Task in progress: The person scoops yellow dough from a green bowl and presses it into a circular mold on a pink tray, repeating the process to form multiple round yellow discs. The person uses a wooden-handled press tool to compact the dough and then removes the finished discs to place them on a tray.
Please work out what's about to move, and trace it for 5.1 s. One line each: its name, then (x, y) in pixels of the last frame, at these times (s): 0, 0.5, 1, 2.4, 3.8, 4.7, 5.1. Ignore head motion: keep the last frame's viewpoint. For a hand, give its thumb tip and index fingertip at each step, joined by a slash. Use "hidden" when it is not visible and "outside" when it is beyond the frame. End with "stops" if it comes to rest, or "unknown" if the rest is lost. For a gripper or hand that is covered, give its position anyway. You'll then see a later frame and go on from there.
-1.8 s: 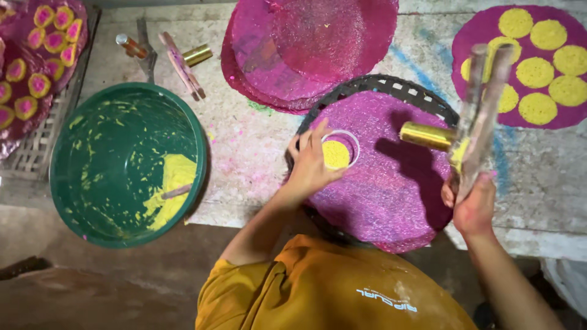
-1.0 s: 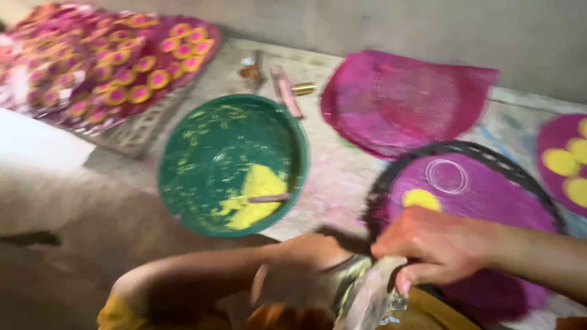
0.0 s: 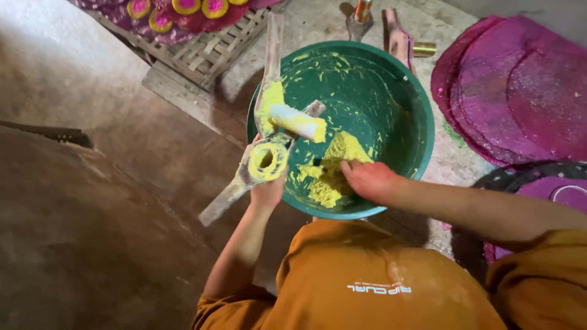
wooden dough press with brass barrel: (271, 142) (279, 154) (271, 140) (318, 133) (330, 138) (309, 91) (294, 74)
wooden dough spatula: (339, 169) (359, 159) (363, 194) (340, 144) (341, 158) (337, 126) (325, 133)
yellow dough lump: (338, 167) (343, 178) (343, 175) (344, 169) stops
left hand: (286, 157)/(269, 137) (295, 154)/(279, 132) (289, 144)/(273, 125) (322, 152)/(316, 111) (327, 158)/(325, 117) (317, 104)/(276, 61) (293, 100)/(294, 88)
right hand: (350, 181)/(344, 165) (377, 169)/(368, 169) (405, 202)/(388, 199) (393, 163)/(381, 153) (373, 161)/(368, 152) (358, 151)/(355, 125) (357, 152)/(350, 129)

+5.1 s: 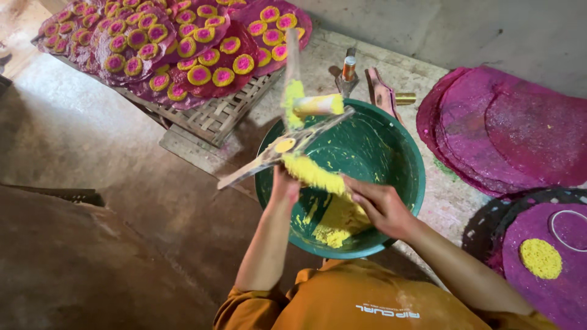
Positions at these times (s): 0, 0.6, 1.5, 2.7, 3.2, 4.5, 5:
wooden dough press with brass barrel: (293, 130) (297, 149) (559, 253) outside outside outside outside
white ring mold: (571, 230) (571, 230) (571, 230) (571, 230) (573, 243) hidden (567, 258)
wooden dough spatula: (326, 180) (363, 129) (382, 207) stops
black perforated round tray: (541, 257) (541, 257) (541, 257) outside outside outside outside
round pink mesh mat: (550, 261) (550, 261) (550, 261) outside outside outside outside
left hand: (295, 153)/(295, 142) (296, 188)/(298, 158) (499, 296)/(519, 273) (523, 216)/(518, 203) (536, 265)/(566, 245) (539, 172)/(554, 174) (564, 175)/(573, 177)
right hand: (357, 196)/(349, 176) (400, 140)/(385, 122) outside outside outside outside outside

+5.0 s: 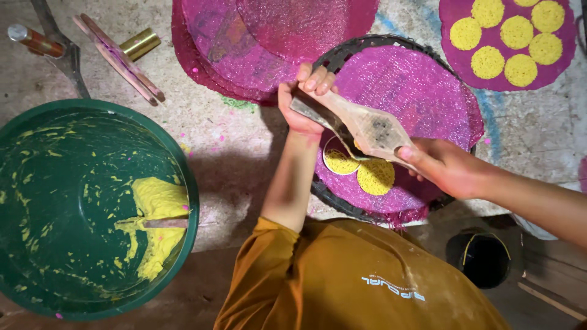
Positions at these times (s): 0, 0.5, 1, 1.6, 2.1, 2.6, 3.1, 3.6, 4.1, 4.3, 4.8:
wooden dough press with brass barrel: (369, 133) (371, 144) (362, 132) (446, 135) (427, 131) (352, 100) (360, 90) (364, 95) (358, 83) (361, 95) (521, 135)
white ring mold: (341, 158) (341, 158) (341, 158) (346, 156) (346, 112) (341, 117) (341, 117) (341, 117) (341, 117) (341, 117) (351, 97)
left hand: (296, 83)/(301, 83) (297, 97)/(306, 94) (288, 86)/(301, 86) (345, 178)/(340, 122) (362, 116)/(343, 66) (249, 50)/(278, 66) (271, 46)/(291, 60) (280, 52)/(298, 64) (275, 34)/(295, 46) (279, 53)/(305, 44) (368, 122)/(349, 71)
right hand: (404, 149)/(406, 168) (403, 156)/(412, 184) (392, 148)/(390, 158) (489, 179)/(445, 167) (473, 166)/(432, 163) (385, 108)/(389, 136) (388, 98)/(394, 103) (393, 100)/(404, 125) (386, 91)/(387, 97) (397, 113)/(398, 117) (547, 174)/(498, 173)

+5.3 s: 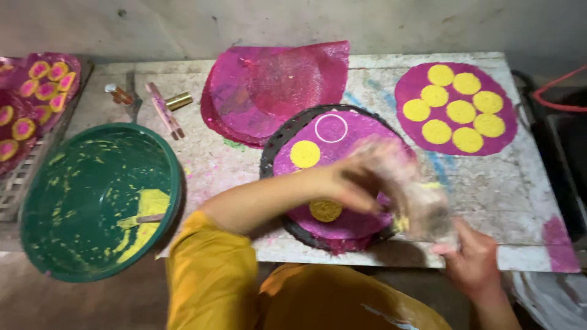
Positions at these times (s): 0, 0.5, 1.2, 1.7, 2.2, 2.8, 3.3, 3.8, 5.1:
wooden dough press with brass barrel: (417, 202) (290, 319) (1, 278) outside outside outside outside (27, 275) outside
wooden dough spatula: (145, 219) (145, 219) (145, 219) (105, 230) (119, 235) (105, 229) (61, 229) (35, 281) outside
left hand: (382, 244)/(423, 194) (263, 324)/(280, 306) (5, 314)/(18, 292) outside outside outside outside (44, 284)/(30, 257) outside
right hand: (430, 242)/(444, 227) (307, 325)/(323, 298) outside (93, 232)/(92, 229) (104, 240)/(106, 236) (94, 230)/(99, 221) (45, 229)/(56, 224) (16, 289)/(3, 284) outside

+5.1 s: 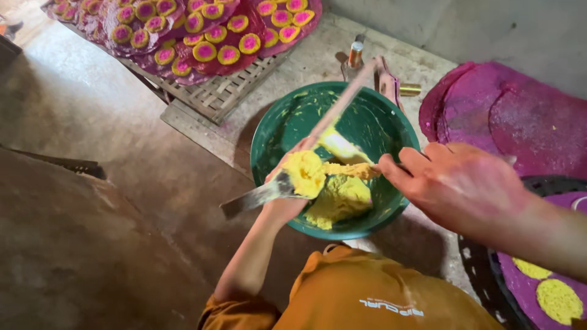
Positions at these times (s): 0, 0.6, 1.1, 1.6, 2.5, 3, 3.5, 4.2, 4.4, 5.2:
wooden dough press with brass barrel: (307, 163) (312, 174) (283, 156) (302, 166) (288, 136) (404, 176) outside outside outside outside
white ring mold: (581, 205) (581, 205) (581, 205) (581, 205) (581, 205) (581, 205) (581, 205) (581, 205) (581, 205) (529, 242)
wooden dough spatula: (353, 170) (338, 165) (335, 167) (328, 181) (323, 167) (362, 182) (406, 197) stops
black perforated round tray: (534, 252) (534, 252) (534, 252) (534, 252) (534, 252) (534, 252) (534, 252) (556, 251) (563, 261) outside
round pink mesh mat: (548, 266) (548, 266) (548, 266) (548, 266) (548, 266) (548, 266) (548, 266) (560, 256) (568, 261) outside
left hand: (316, 172)/(309, 141) (311, 177)/(301, 140) (301, 170)/(287, 139) (307, 177)/(296, 143) (299, 142)/(269, 110) (373, 217)/(392, 196) (581, 326)/(571, 304) (548, 181)/(530, 165) (494, 192)/(503, 182) (523, 266)/(539, 218)
right hand: (421, 185)/(398, 167) (431, 180)/(403, 163) (405, 178)/(382, 161) (361, 192)/(348, 182) (349, 189)/(343, 169) (477, 170)/(432, 127) outside outside outside outside

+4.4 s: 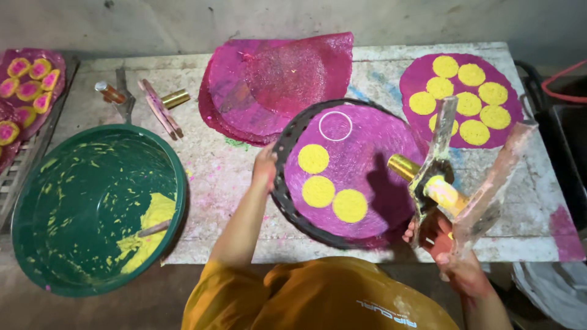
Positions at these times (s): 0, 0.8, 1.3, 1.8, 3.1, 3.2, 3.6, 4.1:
wooden dough press with brass barrel: (445, 192) (378, 179) (323, 193) (320, 172) (293, 166) (298, 170) (301, 164) (310, 163)
white ring mold: (335, 126) (295, 186) (292, 188) stops
black perforated round tray: (353, 174) (314, 162) stops
round pink mesh mat: (356, 172) (309, 152) stops
left hand: (278, 154)/(281, 142) (303, 209)/(289, 166) (232, 141)/(280, 126) (239, 146)/(248, 126) (240, 131)/(243, 131) (245, 138)/(250, 135) (244, 133)/(250, 131) (286, 181)/(287, 159)
right hand: (439, 258)/(423, 213) (374, 240)/(363, 211) (366, 216)/(330, 224) (375, 177)/(368, 204) (322, 179)/(329, 204) (326, 180)/(337, 209) (331, 174)/(337, 199) (343, 190)/(331, 175)

